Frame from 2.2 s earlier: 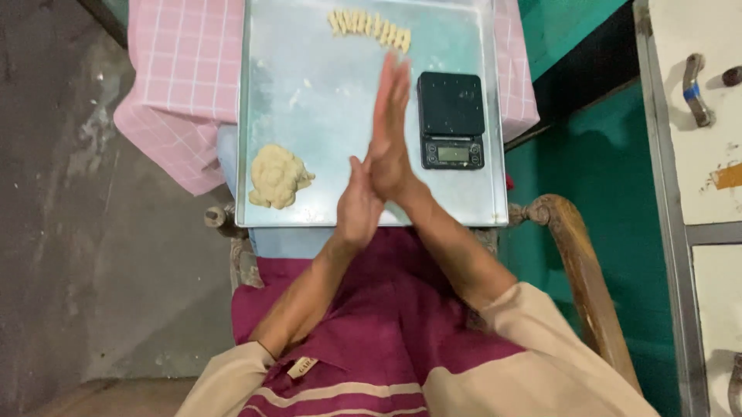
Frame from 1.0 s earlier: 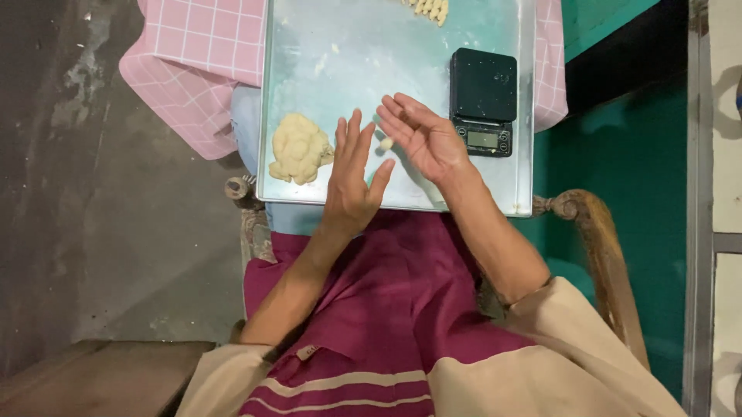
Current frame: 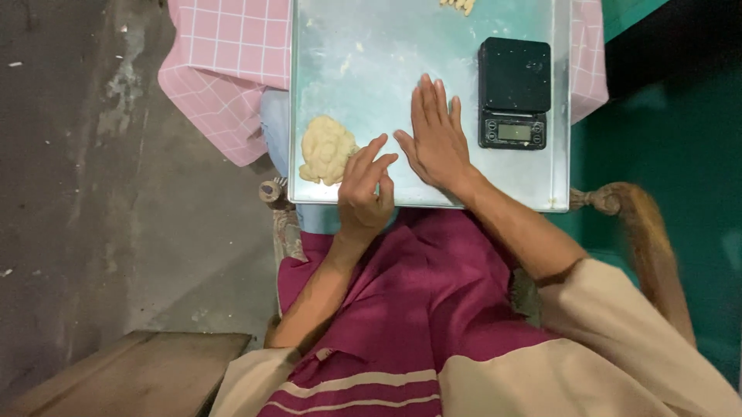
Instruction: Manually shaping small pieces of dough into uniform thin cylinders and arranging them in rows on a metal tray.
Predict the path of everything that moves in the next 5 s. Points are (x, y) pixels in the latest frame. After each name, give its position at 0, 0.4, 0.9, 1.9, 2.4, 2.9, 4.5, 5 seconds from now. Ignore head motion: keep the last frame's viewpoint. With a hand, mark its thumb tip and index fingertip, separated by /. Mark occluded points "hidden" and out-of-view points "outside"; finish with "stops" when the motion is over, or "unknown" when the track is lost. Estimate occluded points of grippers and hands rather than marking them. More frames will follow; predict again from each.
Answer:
left hand: (377, 168)/(394, 155) (384, 173)/(395, 159) (382, 171)/(392, 153) (388, 169)/(394, 152) (389, 169)/(393, 155) (396, 169)/(396, 156) (396, 127)/(395, 103) (395, 108)/(397, 114)
right hand: (399, 128)/(414, 88) (360, 23)/outside (396, 139)/(402, 101) (394, 139)/(393, 94) (405, 134)/(418, 92) (369, 48)/(377, 14) unknown

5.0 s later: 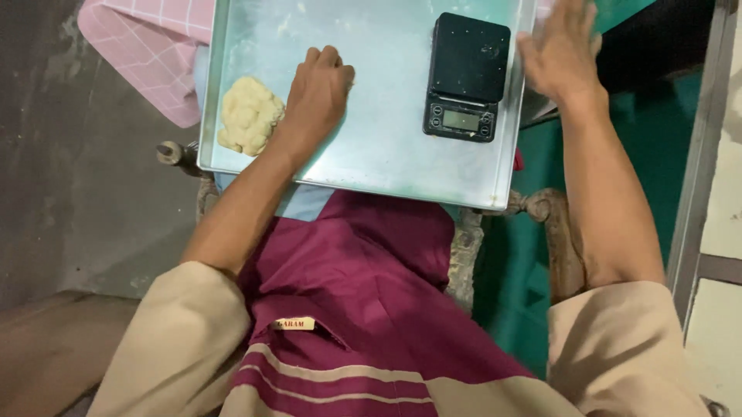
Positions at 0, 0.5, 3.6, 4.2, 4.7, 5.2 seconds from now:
left hand: (334, 82)/(335, 89) (411, 25)/outside (377, 47)/(369, 33) (413, 66)/(393, 9) (418, 108)/(401, 41) (399, 12)/(395, 9)
right hand: (519, 38)/outside (524, 68)/(531, 75) (524, 72)/(527, 80) (522, 72)/(521, 80) (523, 73)/(525, 84) (519, 72)/(523, 76)

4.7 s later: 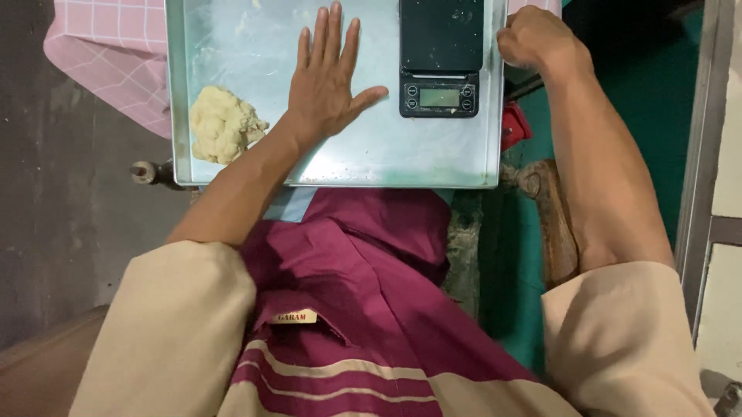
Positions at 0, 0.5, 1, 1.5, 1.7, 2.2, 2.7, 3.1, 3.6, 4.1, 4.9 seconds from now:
small piece of dough: hidden hidden (301, 43) (297, 43) (294, 51) (283, 39) (285, 43) (288, 45) (291, 48) (292, 49) (308, 52)
left hand: (387, 92)/(357, 23) outside (257, 45)/(273, 12) (276, 48)/(283, 56) (271, 56)/(281, 56) (284, 56)/(258, 18) (288, 57)/(267, 19) (284, 59)/(280, 20) (290, 65)/(280, 54) (290, 56)/(279, 37) (295, 71)/(294, 41)
right hand: (503, 35)/(507, 46) (500, 35)/(507, 38) (499, 42)/outside (309, 45)/(311, 39) (315, 39)/(308, 47) (291, 56)/(288, 13) (290, 60)/(286, 19) (296, 54)/(283, 10) (312, 69)/(298, 30) (308, 68)/(294, 19) (330, 72)/(313, 33)

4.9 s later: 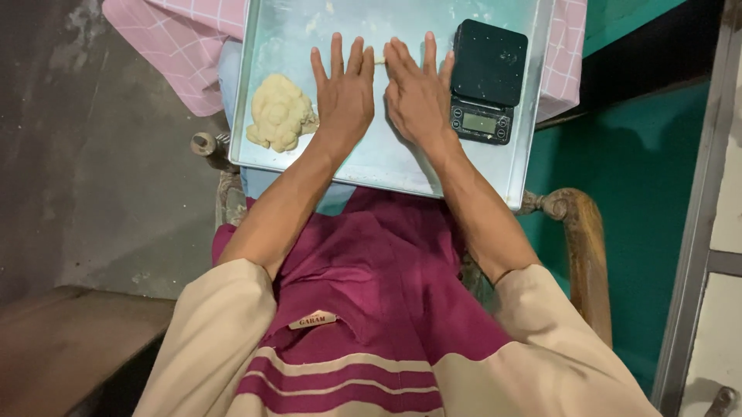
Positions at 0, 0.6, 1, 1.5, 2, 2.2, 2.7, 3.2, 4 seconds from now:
left hand: (362, 75)/(366, 49) (359, 57)/(352, 21) (357, 125)/(345, 87) (365, 127)/(346, 88) (368, 124)/(341, 87) (367, 126)/(343, 89) (371, 128)/(343, 92) (371, 134)/(347, 92) (370, 146)/(351, 101)
right hand: (396, 82)/(388, 45) (355, 62)/(358, 17) (325, 12)/outside (332, 42)/outside (326, 56)/(330, 6) (321, 21)/outside (316, 23)/outside outside outside

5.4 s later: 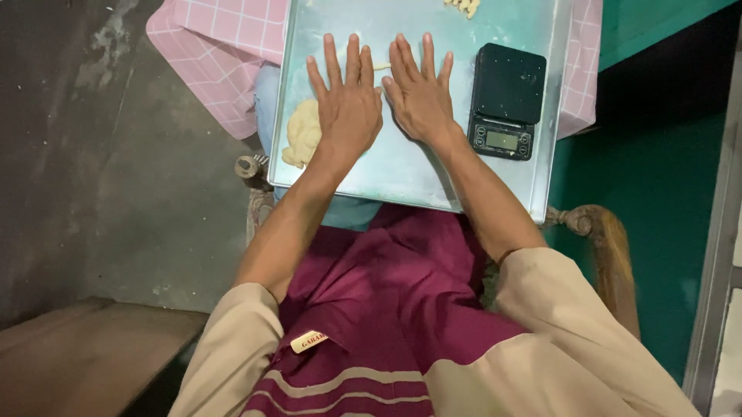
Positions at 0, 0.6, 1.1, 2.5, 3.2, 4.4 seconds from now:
small piece of dough: (381, 67) hidden hidden hidden (426, 99) (424, 104)
left hand: (379, 85)/(367, 45) (390, 83)/(390, 55) (388, 91)/(391, 64) (400, 79)/(392, 103) (422, 107)/(417, 96) (421, 125)/(411, 94)
right hand: (387, 79)/(393, 42) (393, 82)/(396, 47) (396, 93)/(401, 58) (409, 107)/(416, 73) (426, 102)/(426, 90) (429, 93)/(423, 96)

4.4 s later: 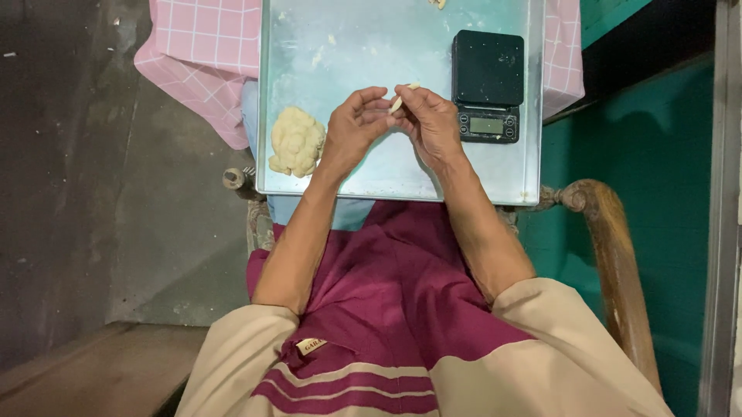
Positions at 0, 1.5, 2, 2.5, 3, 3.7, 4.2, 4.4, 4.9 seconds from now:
small piece of dough: (399, 101) (376, 110) (381, 109) (382, 113) (381, 113) (385, 114) stops
left hand: (396, 121)/(385, 92) (386, 115)/(379, 96) (385, 123)/(375, 98) (382, 116)/(381, 106) (381, 112)/(376, 99) (384, 123)/(382, 111) (382, 114)/(379, 104) (377, 111)/(373, 101) (383, 126)/(382, 107)
right hand: (402, 89)/(398, 93) (383, 120)/(385, 109) (386, 115)/(388, 109) (387, 114)/(387, 111) (382, 118)/(385, 111) (386, 115)/(388, 110) (388, 119)/(386, 111) (383, 122)/(385, 109) (382, 121)/(386, 109)

